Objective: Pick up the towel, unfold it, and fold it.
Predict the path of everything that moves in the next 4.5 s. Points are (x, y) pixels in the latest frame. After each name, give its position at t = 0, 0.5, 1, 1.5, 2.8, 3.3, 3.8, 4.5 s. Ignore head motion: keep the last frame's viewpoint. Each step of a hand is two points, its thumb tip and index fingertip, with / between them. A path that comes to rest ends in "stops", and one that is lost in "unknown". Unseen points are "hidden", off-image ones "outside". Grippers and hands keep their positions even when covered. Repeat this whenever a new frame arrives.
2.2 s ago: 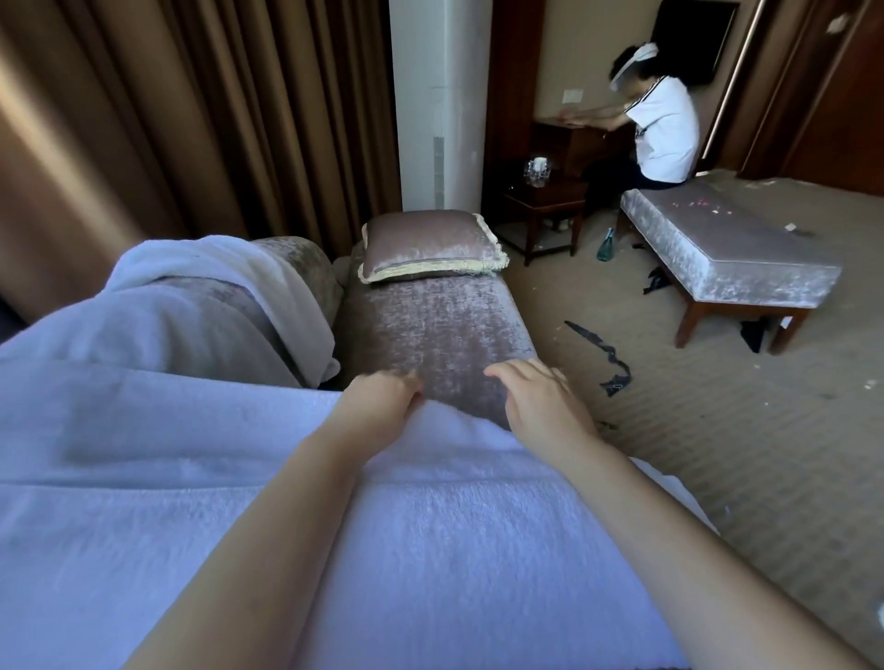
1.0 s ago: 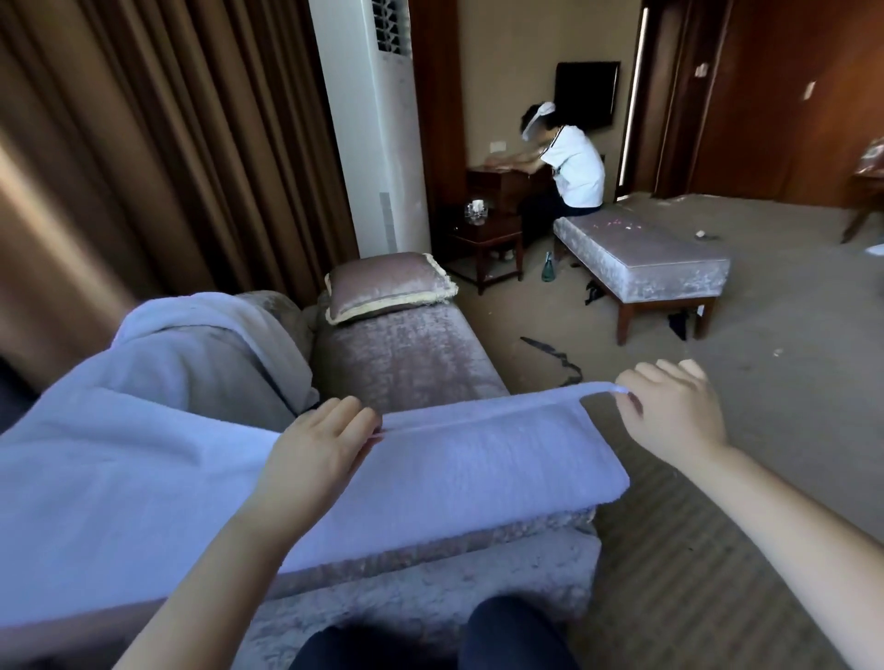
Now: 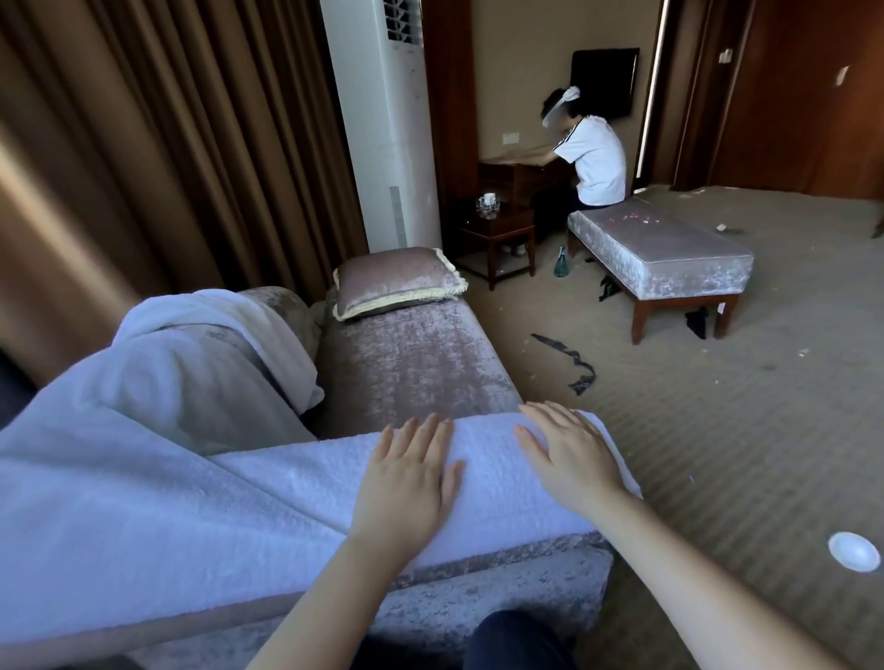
white towel with red flower: (304, 511) (284, 517) (315, 497) (282, 503) (286, 517) (289, 517) (289, 519) (303, 512)
left hand: (452, 457)/(438, 438) (271, 429)/(292, 415) outside/(5, 547) outside outside outside outside (8, 542)/(15, 512)
right hand: (519, 427)/(522, 402) (400, 430)/(400, 429) (125, 460)/(150, 437) (76, 576)/outside (121, 591)/(125, 597) (113, 597)/(104, 622) (125, 623)/(113, 559) (149, 532)/(174, 488)

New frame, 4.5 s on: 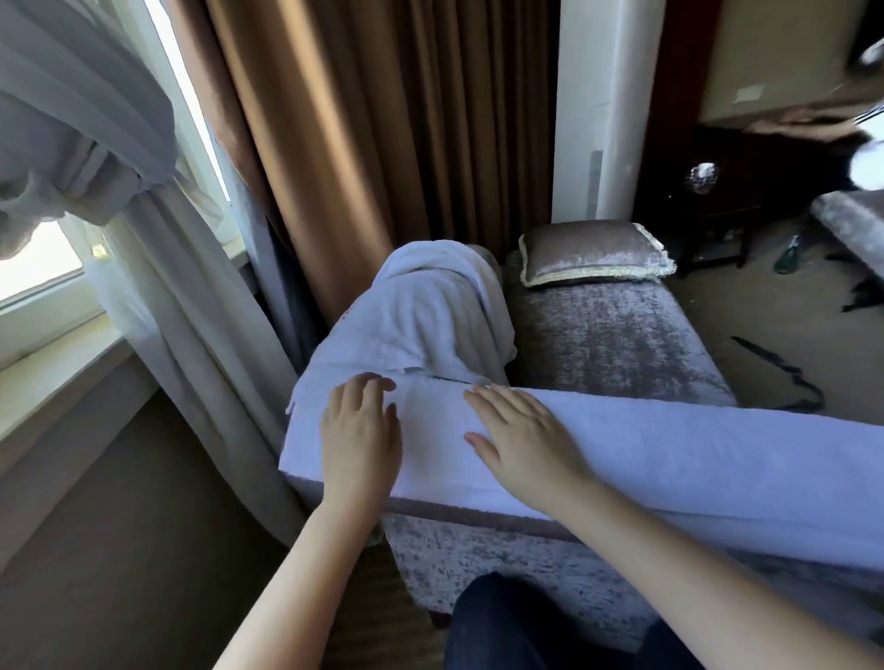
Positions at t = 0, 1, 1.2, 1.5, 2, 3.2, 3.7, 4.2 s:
white towel with red flower: (601, 456) (629, 463) (638, 464) (655, 463) (629, 463) (504, 446) (536, 448) (625, 448)
left hand: (384, 409)/(389, 390) (771, 426)/(754, 418) (768, 427)/(763, 418) (837, 410)/(850, 426) (682, 368)/(678, 385) (619, 436)/(601, 400) (568, 447)/(544, 402) (692, 434)/(645, 410)
right hand: (472, 432)/(476, 403) outside outside outside (843, 456)/(825, 428) (654, 440)/(660, 400) (714, 441)/(743, 450) (880, 439)/outside

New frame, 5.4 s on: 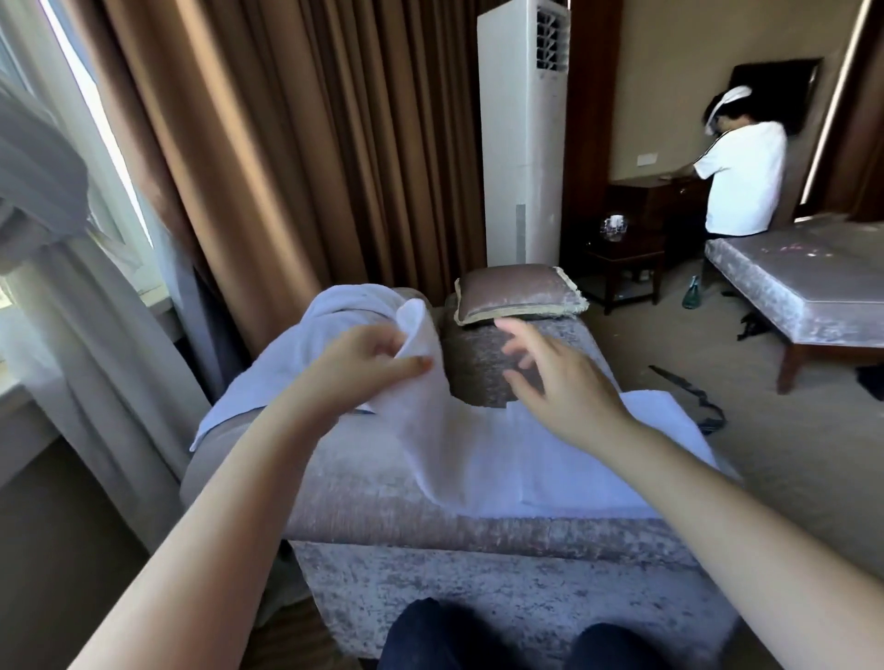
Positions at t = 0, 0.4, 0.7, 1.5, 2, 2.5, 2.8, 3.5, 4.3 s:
white towel with red flower: (504, 456) (604, 428) (610, 456) (608, 455) (597, 463) (600, 449) (598, 456) (600, 452) (603, 460)
left hand: (433, 357)/(406, 372) (631, 320)/(615, 353) (582, 436)/(569, 422) (603, 433)/(566, 407) (532, 381)/(515, 399) (523, 375)/(515, 389) (526, 383)/(520, 390) (626, 383)/(629, 394) (675, 378)/(653, 383)
right hand: (508, 370)/(495, 320) (633, 348)/(647, 355) (718, 421)/(690, 416) (670, 401)/(673, 380) (679, 385)/(670, 407) (691, 395)/(677, 377) (683, 392)/(674, 384) (698, 461)/(728, 485) (706, 458)/(726, 468)

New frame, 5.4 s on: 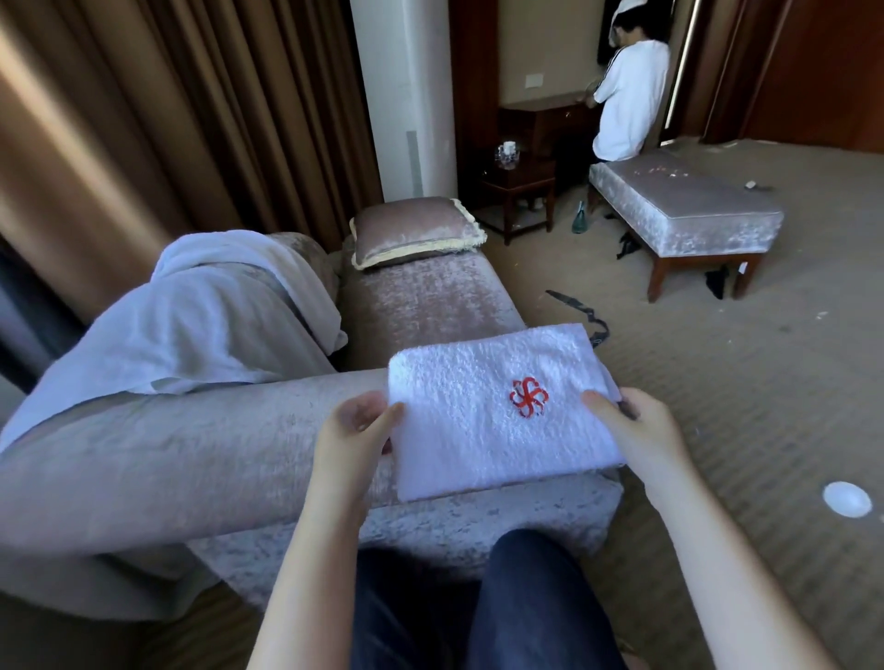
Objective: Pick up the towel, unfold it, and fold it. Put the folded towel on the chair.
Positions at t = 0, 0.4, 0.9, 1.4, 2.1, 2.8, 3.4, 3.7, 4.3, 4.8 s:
white towel with red flower: (500, 409) (517, 504) (685, 634) outside outside outside outside outside outside hidden
left hand: (397, 404)/(394, 404) (418, 485)/(424, 489) (541, 542)/(546, 551) outside outside outside outside outside outside unknown
right hand: (586, 393)/(610, 425) (614, 476)/(657, 517) (835, 629)/(836, 667) outside outside outside outside outside unknown

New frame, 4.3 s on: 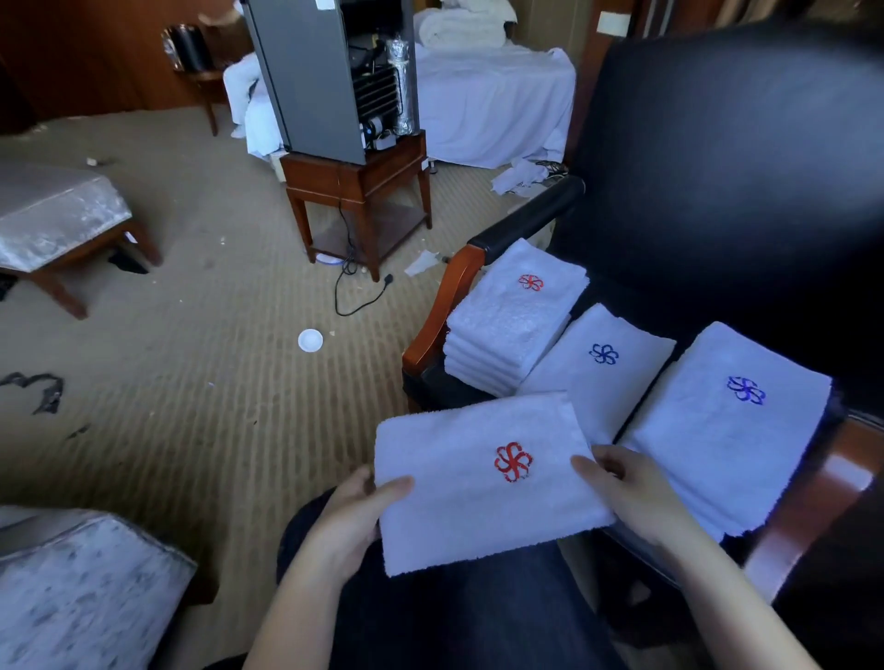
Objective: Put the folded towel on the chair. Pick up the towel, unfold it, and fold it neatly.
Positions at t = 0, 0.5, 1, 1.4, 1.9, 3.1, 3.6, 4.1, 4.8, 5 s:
white towel with red flower: (486, 479) (590, 349) (602, 357) (597, 358) (592, 367) (630, 417) (630, 417) hidden hidden hidden
left hand: (418, 481)/(411, 465) (555, 374)/(545, 363) (576, 383)/(576, 395) (607, 402)/(583, 370) (610, 420)/(584, 380) (427, 488)/(431, 456) (229, 573)/(224, 535) outside unknown
right hand: (575, 459)/(599, 488) (645, 303)/(643, 306) (648, 311)/(636, 297) (632, 324)/(612, 300) (627, 348)/(602, 312) (563, 489)/(552, 453) (375, 501)/(354, 465) (47, 650)/outside outside outside

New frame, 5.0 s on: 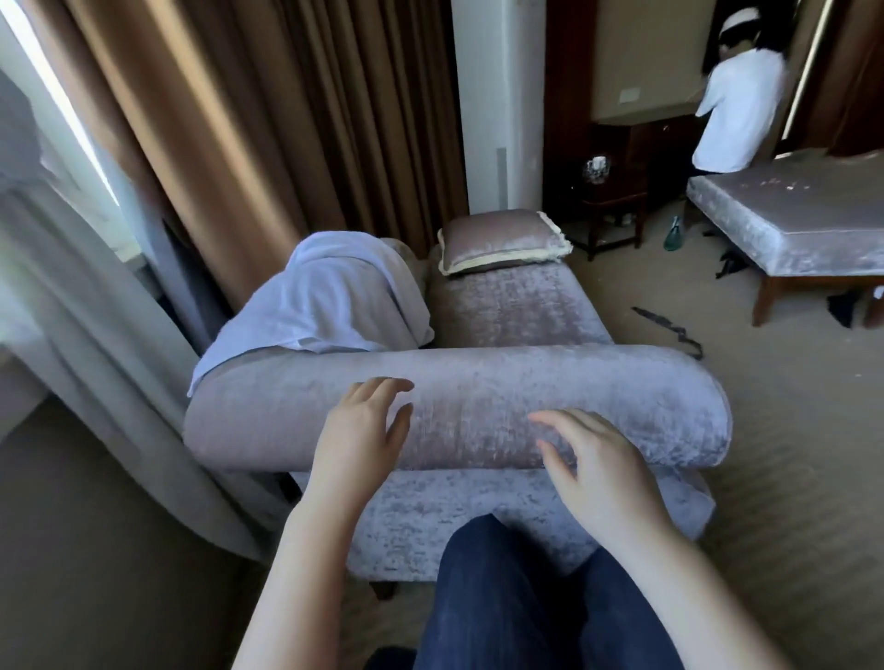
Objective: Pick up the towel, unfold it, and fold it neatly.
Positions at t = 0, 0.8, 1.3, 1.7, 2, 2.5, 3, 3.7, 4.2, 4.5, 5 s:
white towel with red flower: (311, 307) (311, 287) (294, 292) (292, 293) (294, 293) (303, 293) (353, 310) (376, 262) (407, 232) (432, 191) (435, 395)
left hand: (405, 410)/(407, 388) (313, 332)/(308, 332) (322, 338)/(312, 331) (319, 334)/(310, 333) (316, 329)/(310, 334) (315, 317)/(308, 331) (350, 386)/(360, 360) (147, 159)/(143, 137) outside/(8, 141) outside (79, 173)/(93, 161)
right hand: (541, 442)/(528, 418) (353, 343)/(359, 337) (376, 329)/(375, 328) (374, 326)/(373, 327) (373, 324)/(375, 327) (409, 310)/(408, 316) (521, 274)/(513, 269) (595, 204)/(581, 203) (744, 23)/(708, 31) outside (720, 133)/(690, 127)

